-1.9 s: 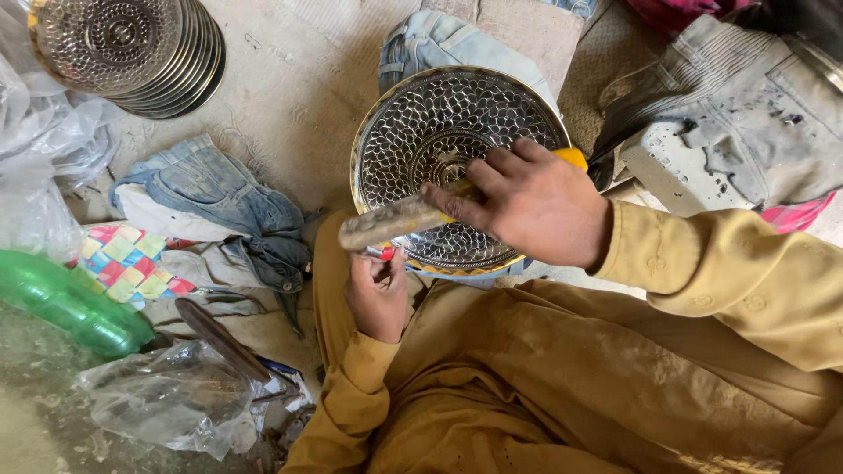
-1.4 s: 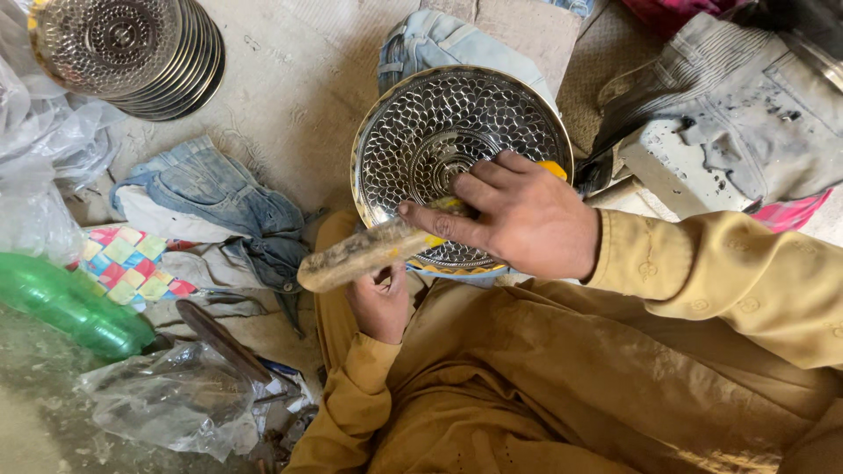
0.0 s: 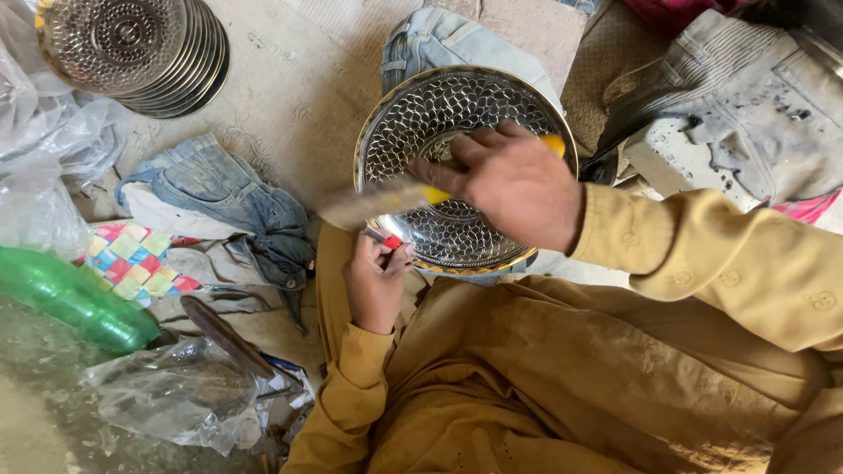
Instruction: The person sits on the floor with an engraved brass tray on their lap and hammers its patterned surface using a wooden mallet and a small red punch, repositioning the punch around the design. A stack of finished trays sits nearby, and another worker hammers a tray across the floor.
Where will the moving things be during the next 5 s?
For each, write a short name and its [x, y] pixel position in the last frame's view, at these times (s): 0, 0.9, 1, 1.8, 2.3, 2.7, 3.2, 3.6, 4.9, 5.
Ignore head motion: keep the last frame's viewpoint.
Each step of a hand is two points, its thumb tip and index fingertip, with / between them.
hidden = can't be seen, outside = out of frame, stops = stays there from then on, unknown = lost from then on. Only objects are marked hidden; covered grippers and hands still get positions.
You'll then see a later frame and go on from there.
engraved round metal tray: [465, 170] [466, 171] [467, 170] [468, 174] [469, 179] [464, 191] [459, 191] [455, 165] stops
wooden mallet with yellow handle: [441, 184] [468, 167] [472, 173] [483, 174] [477, 160] [511, 115] [525, 103] [549, 107] [446, 195] [455, 186]
small red metal punch: [390, 241] [405, 229] [406, 228] [417, 230] [418, 233] [385, 238] [362, 241] [350, 195] [376, 238] [376, 235]
left hand: [407, 244]/[397, 236] [423, 240]/[411, 232] [424, 240]/[412, 233] [427, 242]/[423, 231] [434, 246]/[424, 237] [403, 244]/[394, 233] [372, 244]/[366, 229] [358, 194]/[356, 180] [388, 235]/[375, 228] [390, 234]/[376, 235]
right hand: [472, 185]/[419, 164] [507, 172]/[446, 143] [511, 176]/[450, 152] [524, 174]/[472, 150] [529, 177]/[506, 174] [539, 139]/[539, 94] [530, 118]/[544, 85] [546, 126]/[562, 101] [473, 205]/[406, 179] [476, 202]/[414, 178]

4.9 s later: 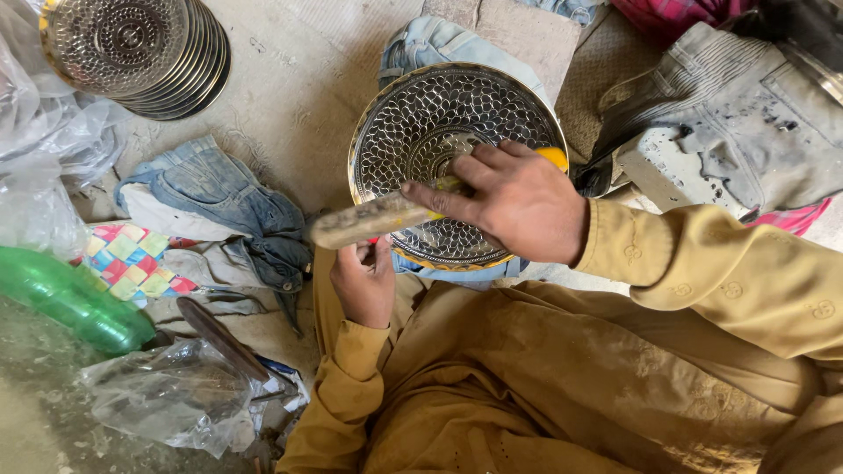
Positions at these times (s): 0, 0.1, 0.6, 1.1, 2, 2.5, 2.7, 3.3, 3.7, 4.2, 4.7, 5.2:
wooden mallet with yellow handle: [441, 199] [450, 191] [432, 193] [449, 183] [459, 167] [465, 153] [468, 153] [479, 172] [459, 181] [444, 220] [453, 208] [433, 214]
small red metal punch: [373, 241] [373, 239] [373, 237] [376, 235] [388, 220] [396, 216] [397, 216] [403, 221] [393, 239] [395, 263] stops
left hand: [384, 238]/[371, 232] [387, 237]/[373, 239] [389, 234]/[373, 242] [391, 238]/[372, 226] [404, 230]/[387, 221] [410, 229]/[397, 217] [412, 231]/[399, 217] [416, 235]/[408, 221] [410, 248]/[393, 232] [406, 259]/[395, 250] stops
right hand: [467, 209]/[402, 183] [470, 207]/[409, 182] [464, 202]/[406, 169] [463, 192]/[411, 166] [498, 190]/[437, 143] [507, 177]/[451, 134] [517, 174]/[459, 139] [510, 180]/[457, 146] [499, 197]/[445, 151] [467, 225]/[409, 198] [461, 219]/[412, 193] [460, 216]/[406, 188]

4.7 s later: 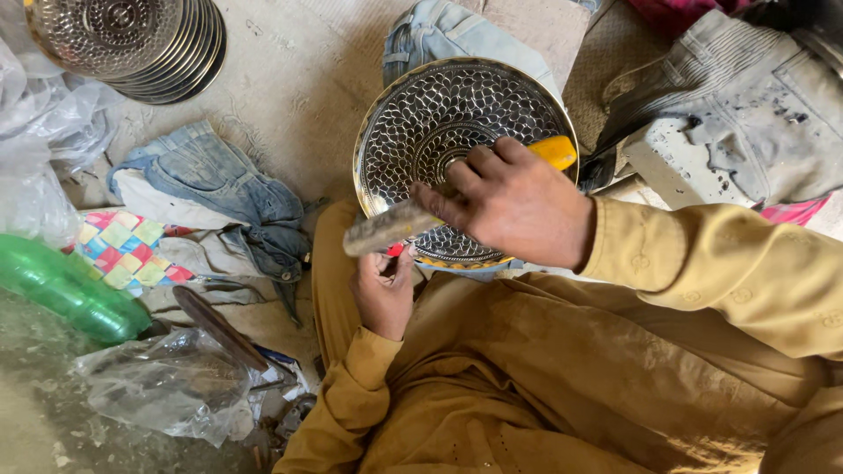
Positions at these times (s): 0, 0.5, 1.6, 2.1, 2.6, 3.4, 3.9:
engraved round metal tray: [465, 163] [468, 164] [467, 169] [467, 171] [466, 178] [475, 198] [471, 201]
wooden mallet with yellow handle: [457, 199] [437, 205] [465, 172] [460, 162] [480, 176] [502, 126] [504, 117]
small red metal punch: [394, 250] [397, 248] [404, 237] [410, 234] [417, 238] [416, 239] [363, 228]
left hand: [407, 250]/[394, 238] [411, 249]/[398, 236] [420, 244]/[409, 234] [428, 245]/[415, 237] [432, 248]/[424, 240] [432, 251]/[423, 242] [377, 236]/[371, 221]
right hand: [465, 210]/[416, 183] [464, 206]/[410, 178] [479, 173]/[430, 151] [497, 165]/[445, 146] [510, 178]/[461, 158] [534, 137]/[511, 96] [536, 138]/[525, 92]

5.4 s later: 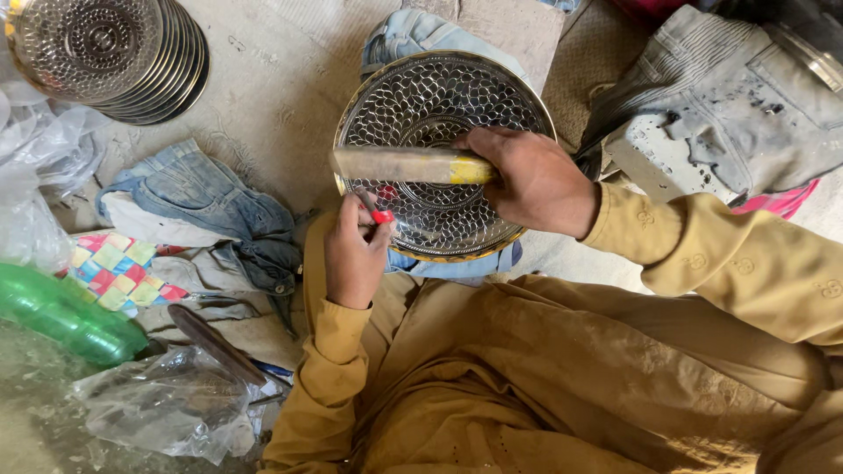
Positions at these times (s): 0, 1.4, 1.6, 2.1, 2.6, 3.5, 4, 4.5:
wooden mallet with yellow handle: [456, 167] [465, 145] [461, 163] [449, 205] [427, 220] [441, 205] [417, 205] [443, 177]
small red metal punch: [379, 215] [393, 212] [388, 222] [381, 257] [382, 256] [384, 254] [384, 247] [386, 238]
left hand: [392, 219]/[375, 202] [407, 224]/[394, 208] [402, 230]/[385, 218] [395, 251]/[385, 246] [396, 255]/[384, 248] [398, 251]/[384, 240] [402, 246]/[390, 242] [406, 241]/[393, 231]
right hand: [490, 184]/[454, 145] [505, 162]/[448, 125] [504, 178]/[446, 136] [466, 217]/[402, 198] [459, 223]/[399, 203] [452, 218]/[396, 195] [450, 201]/[398, 175] [453, 187]/[406, 160]

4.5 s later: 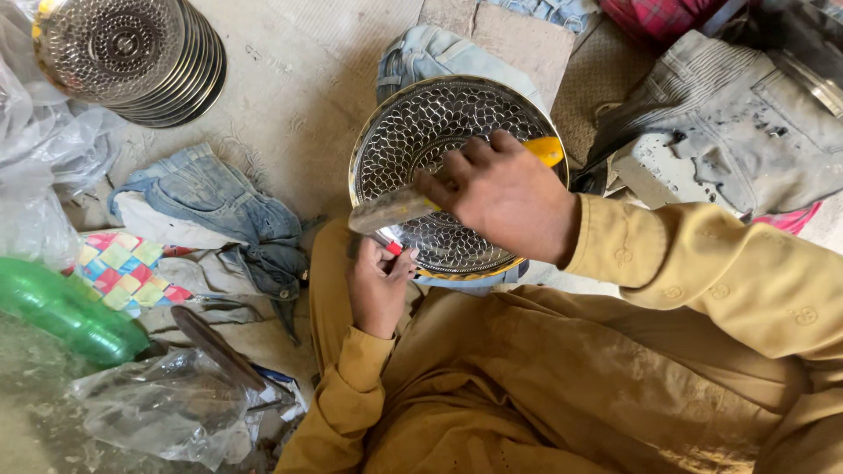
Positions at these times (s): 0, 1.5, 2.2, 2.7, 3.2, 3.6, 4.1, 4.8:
wooden mallet with yellow handle: [453, 187] [466, 172] [477, 184] [518, 125] [517, 145] [460, 188] [452, 194] [429, 194]
small red metal punch: [393, 246] [414, 239] [418, 242] [357, 224] [341, 232] [365, 244] [370, 248] [375, 243]
left hand: [412, 250]/[400, 239] [429, 250]/[420, 238] [434, 255]/[425, 245] [365, 223]/[361, 212] [361, 230]/[344, 218] [380, 244]/[358, 230] [382, 245]/[365, 233] [391, 241]/[375, 241]
right hand: [463, 197]/[418, 169] [503, 180]/[448, 151] [513, 181]/[459, 160] [548, 155]/[530, 95] [546, 177]/[532, 138] [494, 206]/[450, 155] [467, 209]/[407, 181] [460, 200]/[405, 164]

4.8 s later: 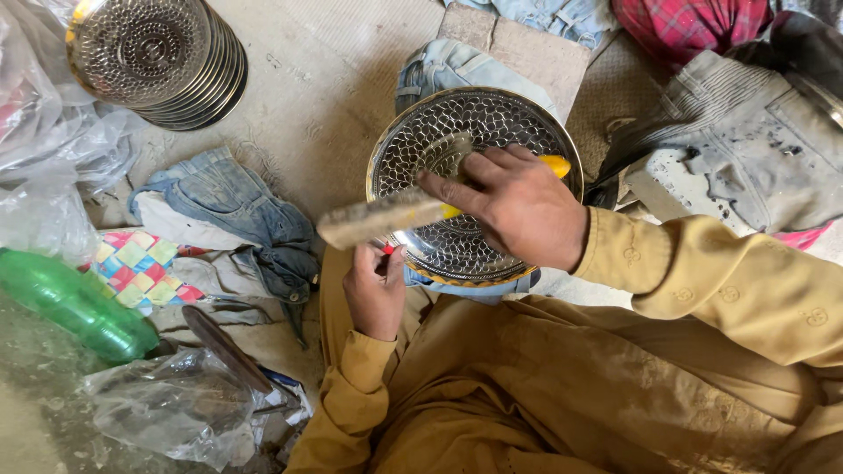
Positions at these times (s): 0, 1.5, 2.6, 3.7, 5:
engraved round metal tray: [474, 186] [477, 186] [478, 188] [475, 191] [468, 204]
wooden mallet with yellow handle: [444, 201] [465, 186] [472, 169] [484, 184] [464, 191]
small red metal punch: [386, 249] [389, 243] [405, 229] [417, 233] [375, 280]
left hand: [403, 248]/[386, 247] [406, 245]/[388, 247] [421, 241]/[404, 234] [430, 247]/[419, 238] [390, 278]/[376, 275]
right hand: [474, 209]/[422, 172] [474, 196]/[428, 165] [510, 182]/[456, 153] [516, 197]/[466, 155] [498, 202]/[468, 162]

